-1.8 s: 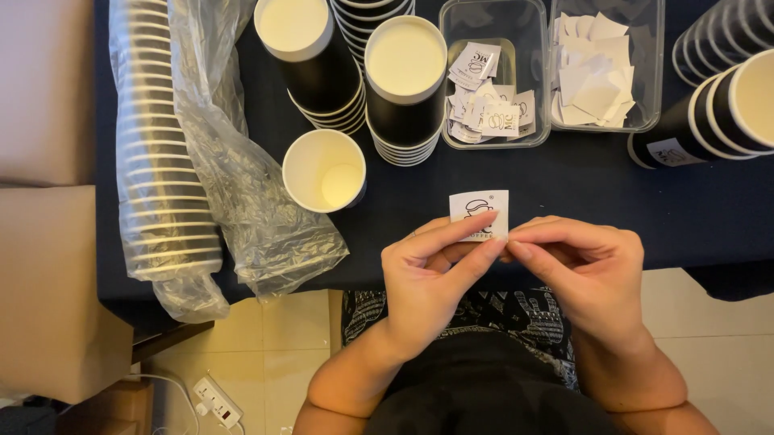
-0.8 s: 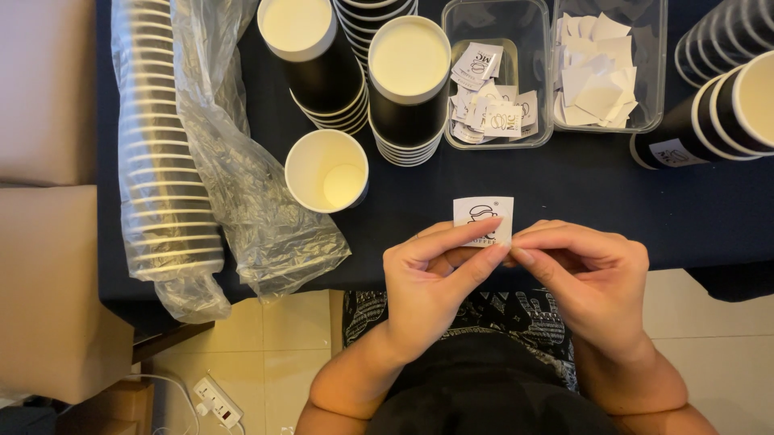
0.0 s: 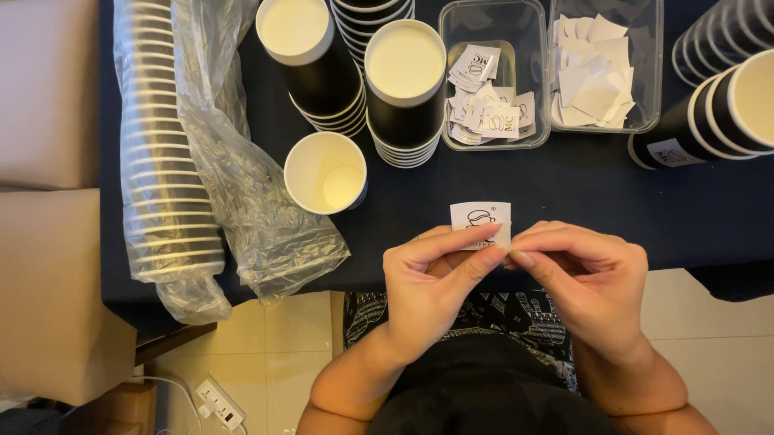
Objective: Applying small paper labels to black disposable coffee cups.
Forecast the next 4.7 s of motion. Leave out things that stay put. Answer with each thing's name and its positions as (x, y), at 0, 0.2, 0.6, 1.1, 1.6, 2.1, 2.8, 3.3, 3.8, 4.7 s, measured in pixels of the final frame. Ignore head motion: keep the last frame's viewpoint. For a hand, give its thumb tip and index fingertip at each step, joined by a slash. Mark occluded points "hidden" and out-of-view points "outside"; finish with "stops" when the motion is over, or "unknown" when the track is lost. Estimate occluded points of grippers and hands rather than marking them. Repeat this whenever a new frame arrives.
white logo label: (480, 226) (479, 225) (480, 226) (481, 226) (501, 222) (461, 217) (470, 173) outside (474, 92) (509, 253)
white label backing paper: hidden hidden hidden hidden hidden (544, 171) (607, 110) stops
black paper cup: (405, 87) (405, 87) (405, 87) (405, 87) (405, 87) (405, 87) (405, 87) (397, 77) (599, 51) (491, 223)
left hand: (502, 258)/(496, 229) (500, 257)/(495, 228) (500, 257)/(495, 228) (501, 259)/(495, 229) (514, 266)/(511, 229) (427, 226)/(434, 225) (466, 207)/(408, 174) (428, 106)/(337, 90) (474, 157)/(365, 114) (485, 222)/(481, 187)
right hand: (513, 252)/(511, 255) (511, 254)/(510, 254) (510, 254)/(510, 254) (509, 254)/(511, 253) (523, 253)/(521, 248) (593, 167)/(589, 170) (514, 155)/(518, 168) (353, 94)/outside (557, 141)/outside (529, 233)/(539, 240)

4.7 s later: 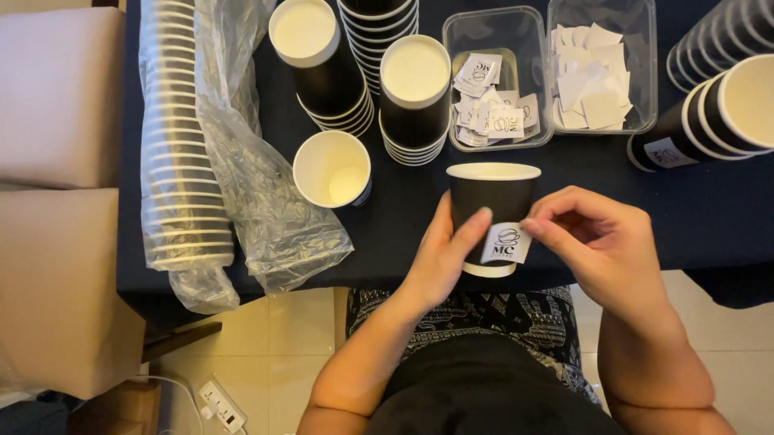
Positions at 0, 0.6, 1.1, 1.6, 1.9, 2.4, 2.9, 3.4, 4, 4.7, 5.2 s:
white logo label: (507, 243) (502, 238) (502, 238) (413, 259) (339, 207) (461, 230) (403, 216) hidden hidden hidden hidden
black paper cup: (491, 217) (492, 224) (495, 226) (389, 218) (302, 174) (454, 210) (361, 183) (332, 156) (329, 163) stops
white logo label: hidden hidden hidden hidden hidden hidden hidden (498, 113) (511, 125) (508, 193) (475, 200)
left hand: (484, 214)/(482, 183) (494, 235)/(483, 193) (486, 222)/(487, 188) (422, 268)/(377, 190) (344, 221)/(284, 165) (435, 227)/(423, 170) (393, 251)/(294, 147) (376, 173)/(264, 134) (446, 217)/(446, 190) (484, 212)/(496, 203) (487, 232)/(468, 204)
right hand: (526, 224)/(535, 231) (520, 222)/(530, 229) (501, 231)/(540, 226) (539, 161)/(542, 167) (498, 134)/(505, 101) (494, 190)/(486, 140) (506, 102)/(511, 86) (509, 124)/(516, 116) (518, 121)/(527, 97) (505, 207)/(510, 171) (496, 232)/(495, 228)

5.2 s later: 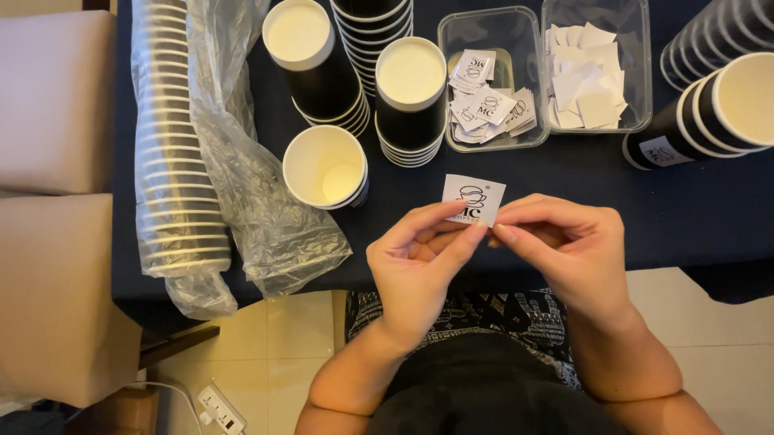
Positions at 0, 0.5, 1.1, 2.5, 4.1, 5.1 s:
white logo label: (473, 201) (471, 214) (475, 220) (458, 195) hidden (566, 140)
black paper cup: (410, 94) (410, 94) (410, 94) (410, 94) hidden (457, 224)
left hand: (485, 232)/(466, 205) (484, 252)/(465, 220) (487, 258)/(470, 226) (435, 216)/(425, 210) (455, 128)/(371, 77) (486, 281)/(446, 168)
right hand: (494, 233)/(493, 229) (498, 249)/(499, 249) (498, 257)/(501, 256) (605, 107)/(615, 90) unknown

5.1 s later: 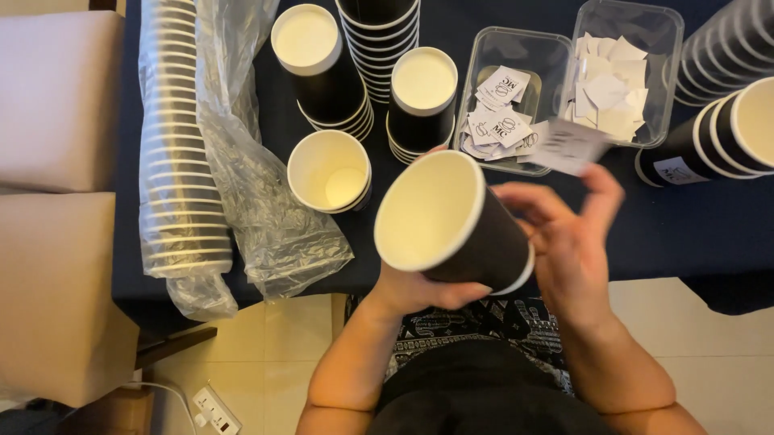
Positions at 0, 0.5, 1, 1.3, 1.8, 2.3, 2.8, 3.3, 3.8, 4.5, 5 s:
white logo label: (566, 146) (568, 151) (500, 238) (499, 236) (499, 233) (489, 234) (349, 197) hidden hidden hidden hidden
black paper cup: (457, 227) (473, 207) (486, 206) (490, 208) (490, 209) (488, 215) (334, 153) (296, 152) (329, 159) stops
white logo label: hidden hidden hidden hidden hidden hidden hidden (519, 121) (519, 118) (480, 211) (489, 222)
left hand: (486, 284)/(448, 172) (476, 242)/(445, 163) (442, 236)/(435, 152) (466, 260)/(438, 155) (481, 225)/(439, 156) (458, 228)/(434, 166) (365, 222)/(301, 140) (356, 176)/(235, 148) (379, 235)/(351, 244) (493, 236)/(484, 206) (506, 253)/(490, 217)
right hand: (543, 250)/(568, 178) (574, 221)/(591, 173) (520, 230)/(529, 235) (518, 229)/(528, 236) (513, 231)/(527, 233) (485, 236)/(544, 225) (549, 131)/(556, 140) (502, 141)/(516, 111) (530, 118)/(535, 108) (510, 239)/(507, 238) (524, 248)/(518, 249)

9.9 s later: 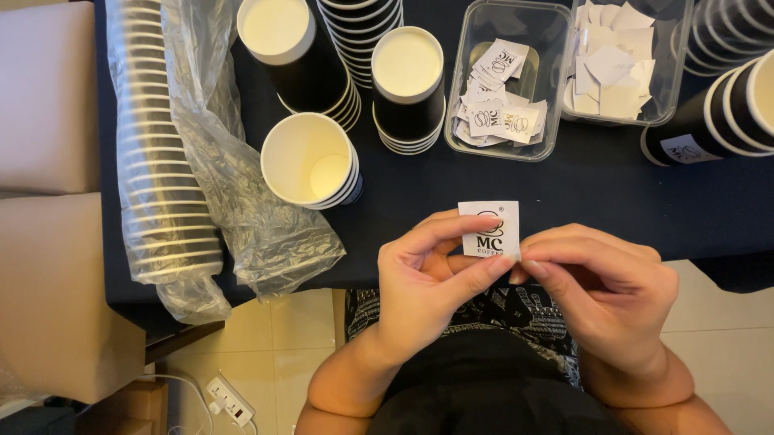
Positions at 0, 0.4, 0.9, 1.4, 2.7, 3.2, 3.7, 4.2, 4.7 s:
white logo label: (490, 230) (491, 229) (493, 229) (521, 220) outside outside (526, 90) (620, 222) (511, 255)
black paper cup: (408, 83) (408, 83) (408, 83) (408, 83) (401, 78) (407, 90) (566, 51) (464, 199) (487, 230)
left hand: (504, 267)/(493, 224) (505, 267)/(494, 224) (506, 265)/(497, 223) (498, 234)/(505, 225) (438, 125)/(356, 102) (439, 134)/(367, 94) (463, 171)/(383, 128) (457, 212)/(455, 162) (458, 210)/(480, 187)
right hand: (522, 256)/(520, 262) (525, 256)/(521, 264) (527, 257)/(522, 262) (520, 242)/(518, 242) (353, 108)/outside (378, 110)/outside (535, 135)/(765, 20) (651, 284)/(623, 226) (533, 238)/(545, 254)

